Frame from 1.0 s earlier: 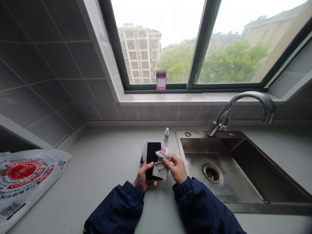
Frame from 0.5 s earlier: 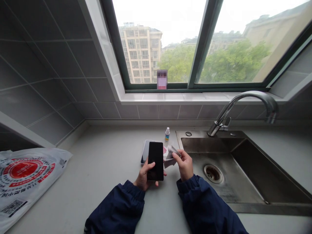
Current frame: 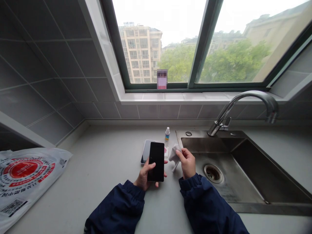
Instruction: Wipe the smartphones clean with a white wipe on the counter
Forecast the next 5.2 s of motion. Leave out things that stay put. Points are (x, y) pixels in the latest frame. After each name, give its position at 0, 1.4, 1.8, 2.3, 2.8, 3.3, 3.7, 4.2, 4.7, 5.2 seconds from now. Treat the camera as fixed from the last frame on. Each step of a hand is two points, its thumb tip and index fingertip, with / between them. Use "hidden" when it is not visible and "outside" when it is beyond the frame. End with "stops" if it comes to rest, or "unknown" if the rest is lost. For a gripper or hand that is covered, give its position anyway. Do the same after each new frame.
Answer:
white smartphone with black screen: (156, 162) (158, 169) (159, 170) (160, 171) (159, 169) (159, 165) (153, 161) (158, 165) (159, 169) (152, 161)
white wipe: (175, 155) (163, 155) (163, 154) (163, 154) (163, 156) (160, 162) (156, 166) (158, 159) (161, 155) (155, 171)
left hand: (155, 163)/(159, 154) (152, 160)/(164, 158) (154, 161)/(165, 161) (154, 162)/(165, 161) (152, 161)/(161, 157) (149, 158)/(160, 155) (141, 155)/(155, 152) (148, 158)/(159, 154) (151, 162)/(158, 156) (141, 155)/(153, 150)
right hand: (177, 150)/(176, 151) (155, 176)/(152, 159) (159, 168)/(157, 154) (159, 166)/(162, 150) (156, 172)/(155, 155) (153, 181)/(150, 163) (151, 190)/(146, 179) (157, 173)/(154, 159) (157, 170)/(157, 154) (151, 187)/(145, 180)

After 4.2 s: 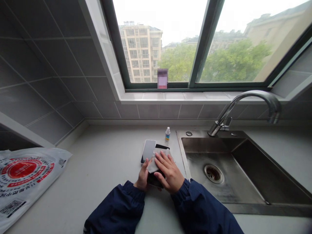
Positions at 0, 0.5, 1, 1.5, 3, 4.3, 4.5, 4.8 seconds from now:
white smartphone with black screen: (158, 166) (159, 169) (153, 161) (159, 169) hidden (153, 160) (157, 164) (158, 169)
white wipe: (158, 160) (162, 156) (156, 172) (162, 155) (162, 155) (155, 165) (158, 158) (162, 154)
left hand: (148, 158)/(159, 154) (151, 163)/(158, 156) (141, 155)/(153, 150) (151, 163)/(159, 157) unknown
right hand: (157, 173)/(154, 159) (158, 171)/(157, 155) (151, 188)/(145, 180) (158, 170)/(159, 153) (160, 167)/(161, 152) (153, 180)/(149, 166) (156, 173)/(155, 157) (161, 166)/(163, 150)

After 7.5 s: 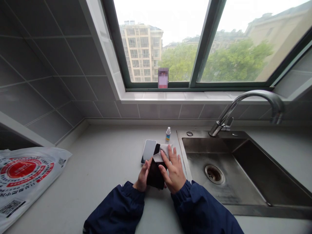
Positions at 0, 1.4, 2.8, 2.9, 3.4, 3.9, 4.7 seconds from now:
white smartphone with black screen: (157, 167) (150, 158) (152, 158) (150, 162) (146, 157) (147, 157) (151, 160)
white wipe: (163, 154) (154, 163) (165, 171) (165, 173) (165, 171) (161, 162) (157, 166)
left hand: (148, 159)/(160, 152) (137, 155)/(150, 149) (159, 168)/(155, 149) (160, 171)/(154, 148) (149, 163)/(148, 147) (150, 161)/(152, 150) (149, 160)/(160, 155)
right hand: (162, 165)/(162, 151) (156, 176)/(149, 173) (167, 158)/(164, 156) (165, 159)/(162, 157) (167, 157)/(164, 157) (164, 168)/(159, 156) (155, 187)/(153, 161)

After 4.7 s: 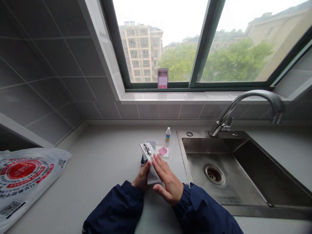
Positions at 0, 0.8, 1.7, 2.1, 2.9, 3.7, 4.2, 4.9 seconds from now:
white smartphone with black screen: (151, 161) (151, 159) (159, 172) (157, 171) (151, 162) (153, 165) (157, 170) (149, 160)
white wipe: (157, 167) (151, 163) (160, 156) (157, 154) (149, 162) (156, 153) (161, 151) (153, 170)
left hand: (148, 160)/(160, 156) (144, 157)/(159, 153) (158, 169)/(168, 167) (157, 167)/(164, 161) (146, 159)/(161, 158) (149, 160)/(161, 155) (151, 161)/(164, 158) (139, 155)/(159, 155)
right hand: (155, 188)/(153, 161) (150, 192)/(150, 165) (157, 178)/(162, 156) (157, 179)/(160, 156) (150, 187)/(151, 164) (153, 177)/(157, 157) (158, 171)/(162, 153) (153, 186)/(148, 179)

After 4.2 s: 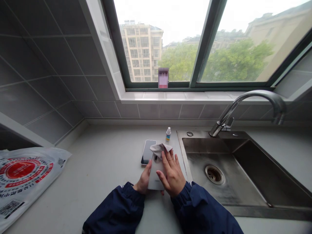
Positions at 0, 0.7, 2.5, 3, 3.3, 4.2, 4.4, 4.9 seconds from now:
white smartphone with black screen: (157, 170) (149, 160) hidden (156, 167) (150, 161) (151, 160) (152, 162) (157, 166)
white wipe: (161, 151) (153, 170) (164, 154) (157, 162) (153, 166) (154, 168) (155, 168) (157, 161)
left hand: (151, 161)/(164, 158) (139, 154)/(159, 155) unknown
right hand: (158, 171)/(162, 153) (153, 186)/(148, 179) (158, 172)/(159, 154) (152, 184)/(149, 166) (151, 188)/(146, 172) (151, 190)/(144, 173) (152, 186)/(146, 171) (153, 182)/(150, 164)

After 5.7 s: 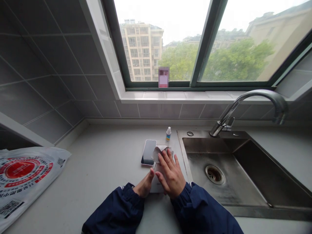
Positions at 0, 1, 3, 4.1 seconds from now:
white smartphone with black screen: (159, 172) (158, 169) (159, 172) (147, 159)
white wipe: (161, 154) (159, 154) (162, 154) (150, 170)
left hand: (151, 167)/(163, 161) (148, 164)/(160, 158) (150, 165)/(160, 159) (133, 156)/(154, 153)
right hand: (159, 172)/(159, 155) (159, 172)/(160, 155) (156, 174)/(157, 156) (146, 199)/(142, 179)

